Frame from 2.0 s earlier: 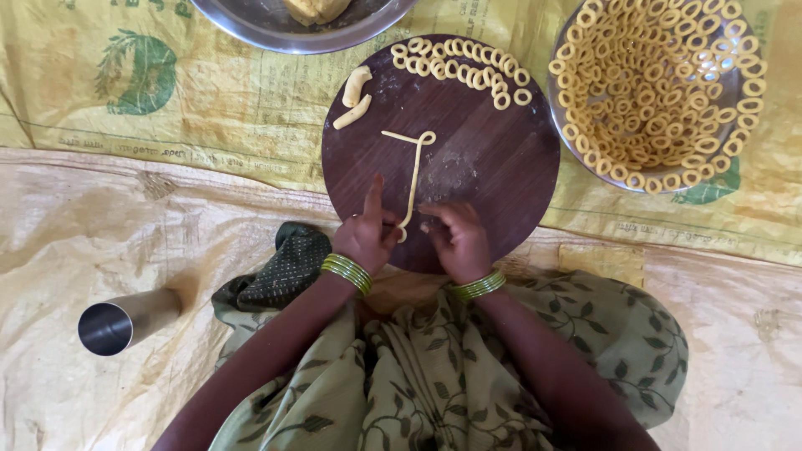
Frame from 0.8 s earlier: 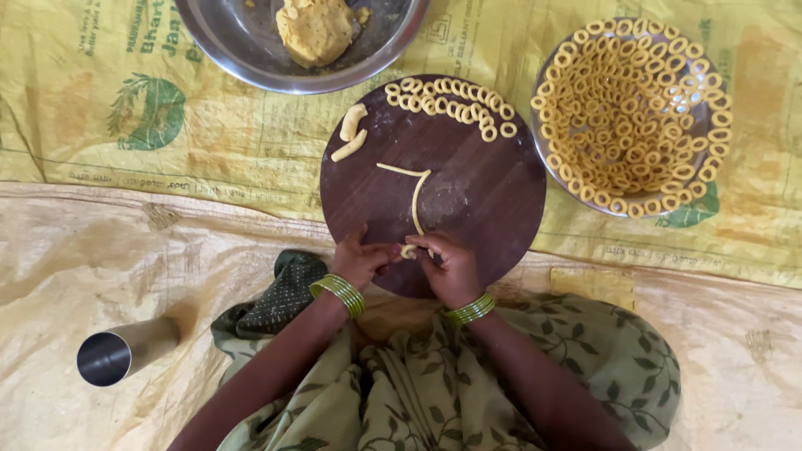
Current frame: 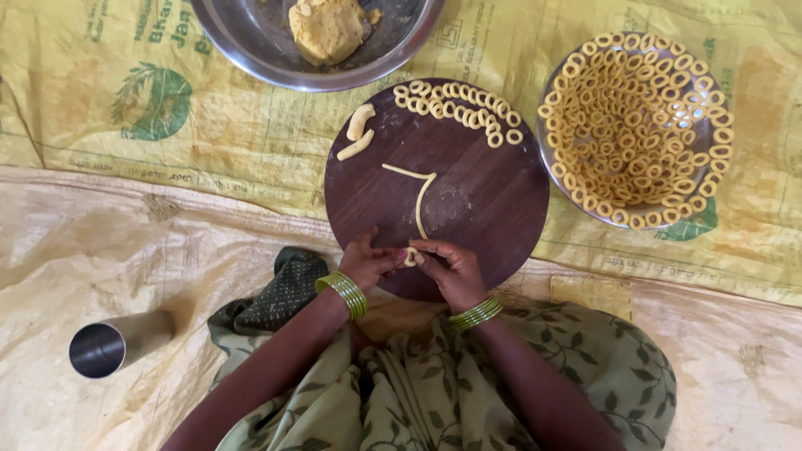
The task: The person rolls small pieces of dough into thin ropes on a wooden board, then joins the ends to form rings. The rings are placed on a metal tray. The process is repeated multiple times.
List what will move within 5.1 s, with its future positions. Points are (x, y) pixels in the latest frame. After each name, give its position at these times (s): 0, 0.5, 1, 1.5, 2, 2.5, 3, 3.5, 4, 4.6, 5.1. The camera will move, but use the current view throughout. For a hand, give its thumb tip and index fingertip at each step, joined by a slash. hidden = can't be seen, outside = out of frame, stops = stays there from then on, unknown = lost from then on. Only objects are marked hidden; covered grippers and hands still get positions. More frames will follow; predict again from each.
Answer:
thin dough rope: (429, 182) (429, 182) (429, 182) (429, 182) (429, 182) (429, 182) (429, 182) (427, 198) (392, 221) stops
small dough ring: (411, 257) (408, 256) (413, 263) (416, 260) (415, 262) (419, 261) (474, 182) stops
left hand: (402, 252)/(372, 231) (401, 255)/(356, 211) (406, 257)/(373, 224) (405, 262)/(376, 222) (410, 263)/(376, 208) (407, 260)/(393, 211) (400, 254)/(399, 231) (412, 234)/(424, 245) (416, 244)/(414, 233) (406, 246)/(399, 227) (404, 252)/(380, 202)
right hand: (418, 257)/(414, 243) (422, 256)/(418, 242) (420, 263)/(415, 249) (423, 260)/(416, 250) (422, 264)/(416, 252) (427, 261)/(424, 249) (446, 269)/(437, 263) (432, 263)/(431, 250) (437, 254)/(436, 240) (423, 257)/(419, 247) (421, 258)/(417, 248)

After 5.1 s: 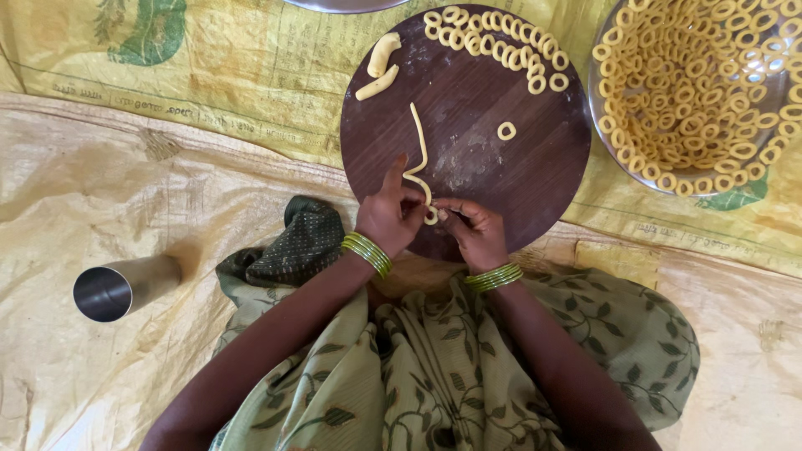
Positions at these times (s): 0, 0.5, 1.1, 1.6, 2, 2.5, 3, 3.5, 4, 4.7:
thin dough rope: (410, 174) (423, 167) (427, 161) (422, 164) (419, 165) (419, 165) (419, 165) (419, 165) (416, 165) (424, 162)
small dough ring: hidden hidden (418, 211) (414, 208) (422, 216) (423, 216) (427, 219) (547, 131) stops
left hand: (424, 207)/(401, 151) (422, 214)/(411, 151) (418, 204)/(410, 147) (416, 207)/(366, 157) (413, 209)/(375, 175) (416, 205)/(381, 174) (420, 212)/(384, 144) (410, 223)/(417, 201) (429, 202)/(431, 210) (420, 189)/(427, 192)
right hand: (441, 215)/(437, 203) (452, 209)/(453, 194) (439, 211)/(437, 199) (459, 203)/(461, 188) (441, 213)/(437, 199) (439, 216)/(434, 201) (437, 220)/(433, 206) (474, 187)/(474, 173) (434, 219)/(434, 212) (451, 210)/(448, 199)

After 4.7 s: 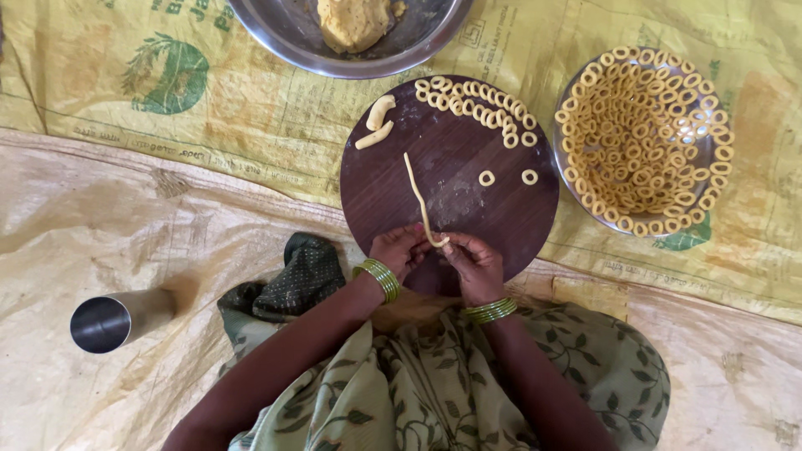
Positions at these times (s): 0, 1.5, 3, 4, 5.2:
thin dough rope: (421, 204) (427, 214) (445, 214) stops
left hand: (417, 229)/(423, 231) (427, 249)/(405, 187) (429, 242)/(399, 214) (433, 246)/(395, 196) (430, 238)/(412, 200)

